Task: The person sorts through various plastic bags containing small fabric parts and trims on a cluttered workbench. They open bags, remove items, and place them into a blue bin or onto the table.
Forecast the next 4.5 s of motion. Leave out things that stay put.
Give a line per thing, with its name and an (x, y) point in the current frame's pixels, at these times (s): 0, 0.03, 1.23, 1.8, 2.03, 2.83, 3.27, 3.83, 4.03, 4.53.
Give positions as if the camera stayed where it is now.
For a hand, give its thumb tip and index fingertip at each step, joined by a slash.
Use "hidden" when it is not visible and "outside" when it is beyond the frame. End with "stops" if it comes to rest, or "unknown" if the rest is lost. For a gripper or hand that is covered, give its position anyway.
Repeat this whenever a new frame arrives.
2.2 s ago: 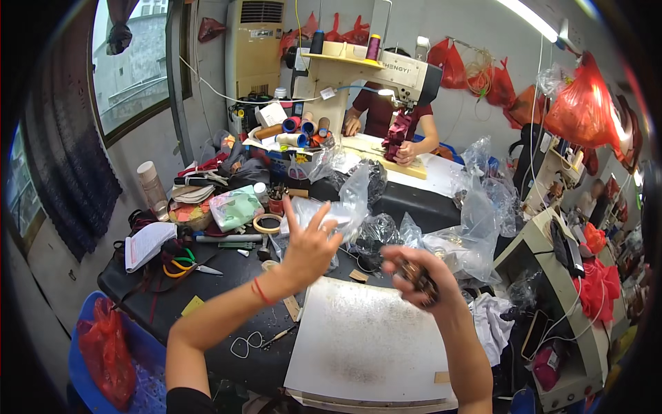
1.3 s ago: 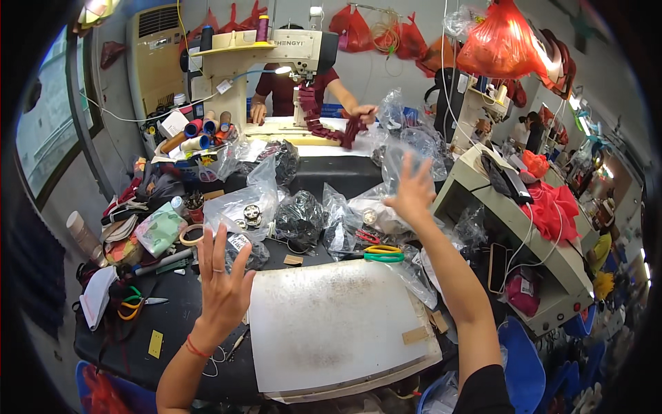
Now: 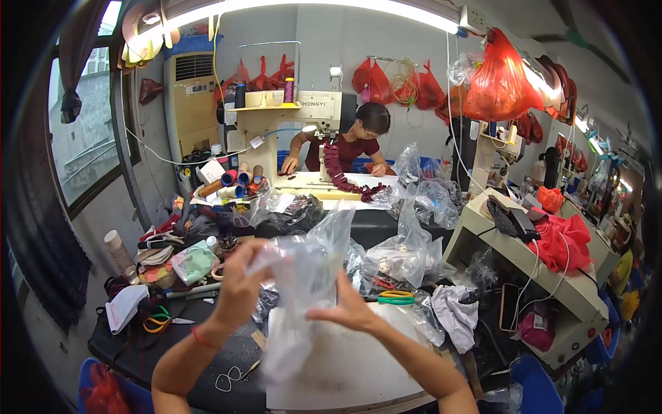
small clear bag of white-wrapped buckles: (298, 300) (302, 307) (273, 344) (291, 354) (366, 384) (319, 379) (315, 408) (217, 361) (216, 366) (254, 372)
left hand: (266, 253)/(271, 243) (268, 275)/(272, 260) (297, 349)/(320, 353) (307, 343)/(301, 312) (339, 373)/(348, 345) (315, 393)/(320, 336) (318, 409)/(334, 365) (212, 362)/(225, 360) (207, 363)/(224, 361) (251, 374)/(256, 367)
right hand: (312, 312)/(335, 260) (302, 317)/(321, 269) (327, 399)/(306, 410) (348, 337)/(332, 325) (331, 343)/(324, 344) (329, 376)/(321, 358) (325, 398)/(315, 378) (440, 341)/(441, 337) (436, 361)/(436, 355) (449, 346)/(445, 347)

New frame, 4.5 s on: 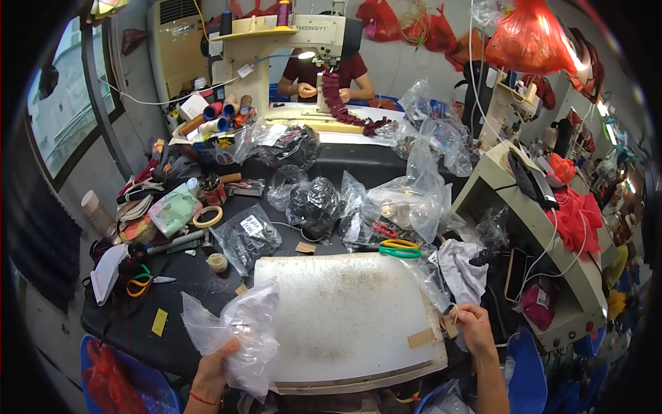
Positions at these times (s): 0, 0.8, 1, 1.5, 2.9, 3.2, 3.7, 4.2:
small clear bag of white-wrapped buckles: (242, 333) (287, 341) (290, 373) (290, 305) (358, 332) (375, 341) (514, 325) (483, 298)
pale rubber band: (453, 309) (381, 313) (313, 338) (383, 284) hidden hidden hidden hidden
left hand: (237, 342)/(244, 330) (266, 338)/(297, 343) (306, 361)/(316, 334) (272, 302)/(296, 304) (338, 370)/(335, 299) (346, 377)/(360, 313) (309, 366)/(322, 335) (311, 362)/(323, 336)
right hand: (455, 314)/(451, 314) (369, 345)/(345, 290) (315, 395)/(290, 339) (385, 287)/(355, 258) (339, 372)/(382, 319) (357, 382)/(404, 328) (509, 341)/(524, 314) (487, 319)/(501, 299)

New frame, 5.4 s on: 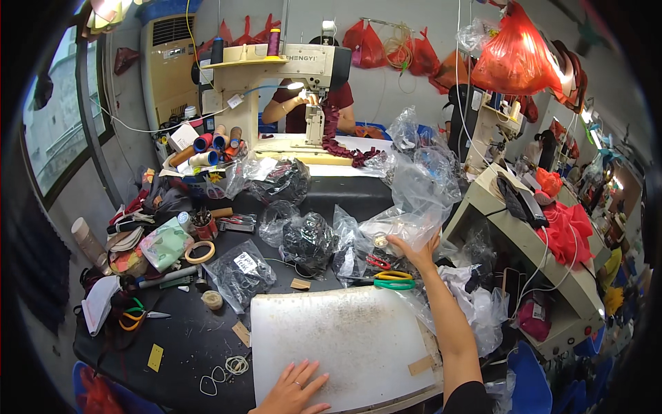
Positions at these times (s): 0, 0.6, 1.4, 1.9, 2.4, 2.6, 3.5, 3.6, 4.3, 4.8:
large clear bag with gold buckles: (412, 215) (406, 197) (545, 353) (571, 370) (432, 354) (347, 289) (342, 371) (348, 369) (372, 365) (379, 298)
clear bag of flat white packets: outside outside outside outside outside outside outside outside outside (442, 410)
left hand: (324, 406)/(325, 377) (325, 404)/(324, 375) (309, 402)/(315, 373) (318, 404)/(327, 374) (389, 376)/(389, 343) (324, 312)/(325, 292) (328, 404)/(321, 384) (331, 405)/(330, 387) outside/(456, 405) outside/(473, 398)
right hand: (389, 240)/(435, 219) (414, 184)/(417, 186) (596, 313)/(590, 308) (592, 373)/(590, 370) (468, 388)/(480, 356) outside/(488, 384) outside outside outside/(548, 409) outside

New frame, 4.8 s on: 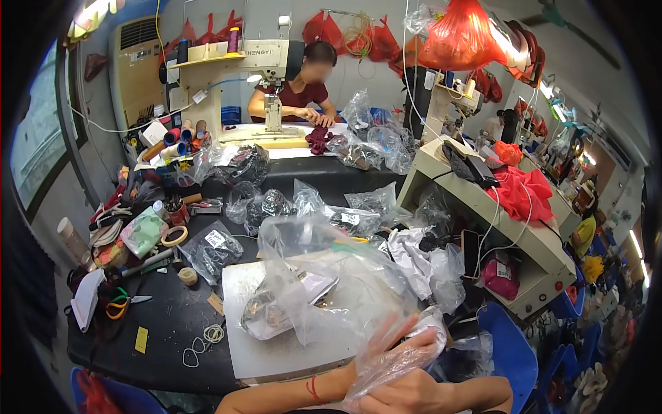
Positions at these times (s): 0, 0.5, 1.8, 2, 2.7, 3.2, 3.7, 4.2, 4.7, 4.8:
clear bag of flat white packets: (405, 357) (391, 362) (355, 322) (347, 297) (339, 295) (330, 293) (347, 309) (278, 309) (332, 325) (322, 317)
left hand: (413, 363)/(432, 340) (406, 373)/(429, 348) (369, 316)/(361, 308) (364, 287)/(365, 286) (342, 335)/(346, 327) (349, 311)/(356, 299) (325, 346)/(317, 267) (328, 358)/(327, 326) (353, 320)/(335, 323) (352, 301)/(341, 310)
right hand: (358, 405)/(364, 399) outside/(365, 391) (394, 330)/(408, 314) (406, 300)/(413, 295) (339, 365)/(345, 345) (359, 343)/(371, 283) (341, 312)/(344, 305) (282, 323)/(282, 312) (315, 239)/(336, 239) (337, 232)/(358, 237)

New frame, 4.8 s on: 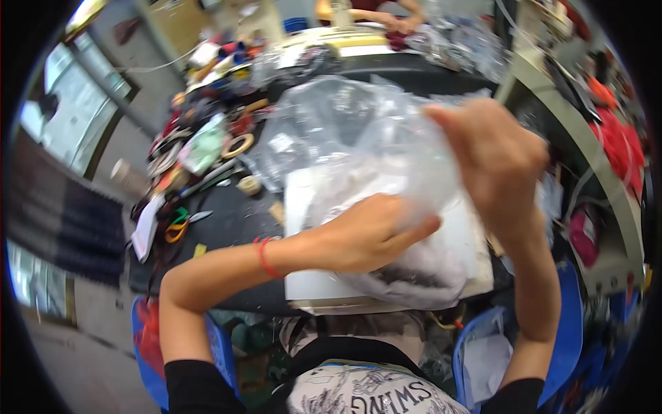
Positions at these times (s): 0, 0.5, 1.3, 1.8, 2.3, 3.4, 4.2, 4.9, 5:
clear bag of flat white packets: (393, 238) (386, 233) (391, 235) (407, 275) (444, 266) (407, 267) (416, 283) (408, 288) (412, 303)
pale rubber band: hidden hidden (268, 307) (497, 287) hidden (507, 279) (484, 279) (483, 207) (464, 218)
left hand: (434, 223)/(418, 232) (393, 165)/(403, 182) (357, 214)/(361, 207) (353, 261)/(359, 247) (370, 228)/(384, 215) (371, 284)/(384, 269) (362, 266)/(406, 260) (415, 308)/(412, 280) (410, 327)/(419, 294)
right hand: (421, 122)/(449, 133) (275, 310)/(269, 299) (276, 314)/(261, 302) (471, 314)/(499, 273) (506, 288)/(479, 245) (505, 258)/(502, 226) (476, 267)/(465, 243) (448, 273)/(461, 215) (433, 288)/(450, 240)

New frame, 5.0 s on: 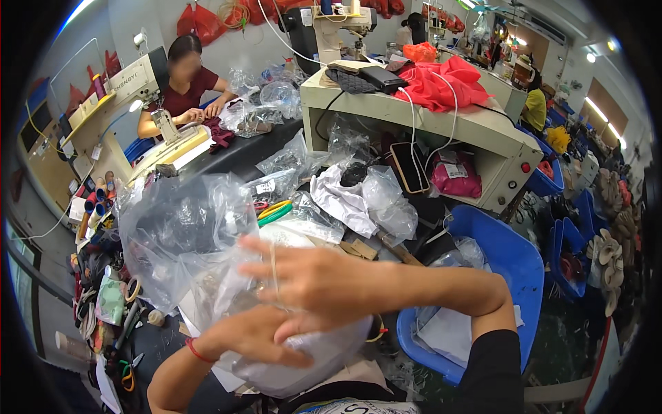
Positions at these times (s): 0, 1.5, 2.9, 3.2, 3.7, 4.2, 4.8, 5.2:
small clear bag of white-wrapped buckles: (391, 205) (391, 205) hidden hidden (386, 199) (432, 177) (390, 186) (187, 315)
large clear bag with gold buckles: (197, 248) (197, 248) (131, 358) (137, 400) (212, 344) (220, 348) (221, 381) (175, 395)
clear bag of flat white packets: (300, 347) (364, 290) hidden hidden hidden hidden hidden hidden
pale rubber band: (274, 269) (364, 287) hidden hidden hidden hidden hidden hidden
left hand: (307, 365)/(306, 336) (345, 305)/(338, 282) (130, 375)/(124, 368) (133, 412)/(126, 407) (170, 362)/(159, 349) (153, 372)/(140, 354) (184, 402)/(180, 394) (121, 368)/(121, 354)
right hand: (285, 331)/(274, 291) (392, 331)/(395, 295) (431, 247)/(449, 231) (318, 286)/(311, 268) (382, 215)/(400, 191) (457, 178)/(432, 167) (413, 186)/(354, 146) (236, 343)/(196, 315)

